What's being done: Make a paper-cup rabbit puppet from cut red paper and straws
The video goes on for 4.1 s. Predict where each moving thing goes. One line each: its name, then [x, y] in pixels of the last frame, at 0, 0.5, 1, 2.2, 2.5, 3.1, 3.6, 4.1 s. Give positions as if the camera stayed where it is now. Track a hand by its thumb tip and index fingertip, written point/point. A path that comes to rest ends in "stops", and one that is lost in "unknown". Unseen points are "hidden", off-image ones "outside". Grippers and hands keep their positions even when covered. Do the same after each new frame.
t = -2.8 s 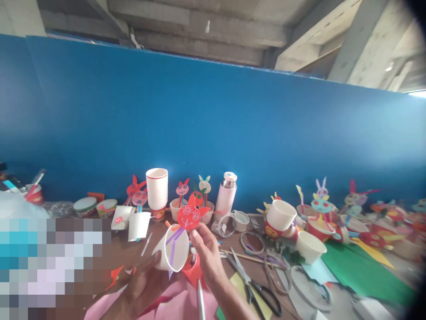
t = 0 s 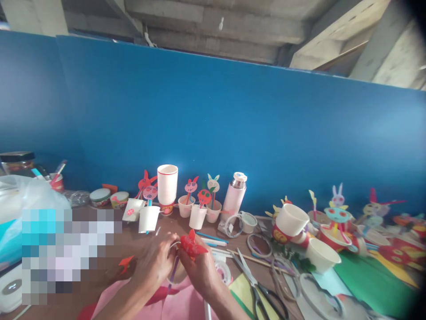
paper-cup rabbit puppet with purple straws: [178, 264] [176, 265] [169, 248] [171, 245] [174, 241] [177, 242] stops
left hand: [175, 245]/[182, 244] [175, 247]/[179, 250] [166, 235]/[165, 244] [162, 235]/[162, 242] [165, 232]/[166, 243] [175, 236]/[178, 236] stops
right hand: [182, 249]/[181, 250] [179, 251]/[177, 253] [190, 241]/[190, 250] [185, 260]/[180, 257] [188, 252]/[185, 256] [192, 252]/[189, 254] [193, 247]/[192, 251] [192, 247]/[193, 251]

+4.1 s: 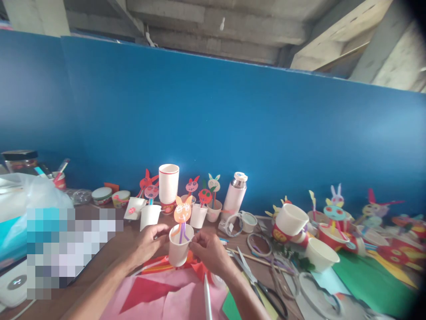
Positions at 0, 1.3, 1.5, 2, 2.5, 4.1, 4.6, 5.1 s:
left hand: [176, 234]/[178, 235] [176, 234]/[179, 233] [175, 234]/[177, 233] [173, 229]/[176, 225] [172, 225]/[177, 221] [153, 233]/[160, 227] [154, 236]/[159, 230] [158, 239]/[163, 233]
right hand: [194, 245]/[195, 248] [198, 245]/[193, 244] [196, 244]/[194, 244] [191, 239]/[200, 219] [185, 246]/[197, 217] [177, 258]/[193, 226] [177, 255]/[190, 225] [178, 259]/[187, 229]

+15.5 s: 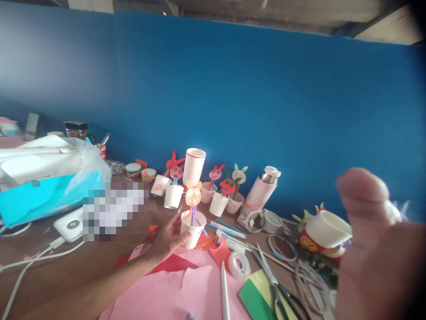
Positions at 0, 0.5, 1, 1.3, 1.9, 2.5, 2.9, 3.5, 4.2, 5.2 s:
paper-cup rabbit puppet with purple straws: [192, 224] [193, 223] [198, 225] [201, 228] [206, 224] [204, 228] [201, 231] [202, 230] [202, 214] [192, 218]
left hand: [191, 231]/[190, 211] [190, 232]/[189, 208] [197, 236]/[196, 212] [198, 241]/[198, 213] [184, 217]/[186, 211] [185, 218]/[187, 217] [185, 218]/[188, 219] [189, 221]/[191, 221] [196, 235]/[195, 209] [192, 230]/[189, 213]

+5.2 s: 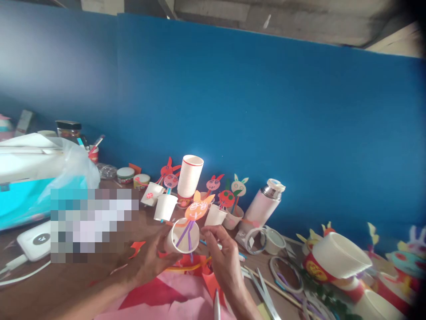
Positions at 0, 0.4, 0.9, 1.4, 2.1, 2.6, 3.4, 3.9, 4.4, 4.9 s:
paper-cup rabbit puppet with purple straws: [184, 236] [184, 234] [186, 239] [192, 236] [193, 245] [189, 239] [187, 242] stops
left hand: [182, 252]/[180, 228] [186, 250]/[187, 227] [186, 257]/[190, 237] unknown
right hand: [209, 231]/[201, 234] [205, 234]/[201, 231] [180, 260]/[201, 216] [190, 250]/[204, 217] [196, 259]/[203, 220] [207, 240]/[207, 227] [196, 255]/[204, 263] [196, 255]/[199, 263] [197, 252]/[200, 261] [198, 254]/[198, 259]

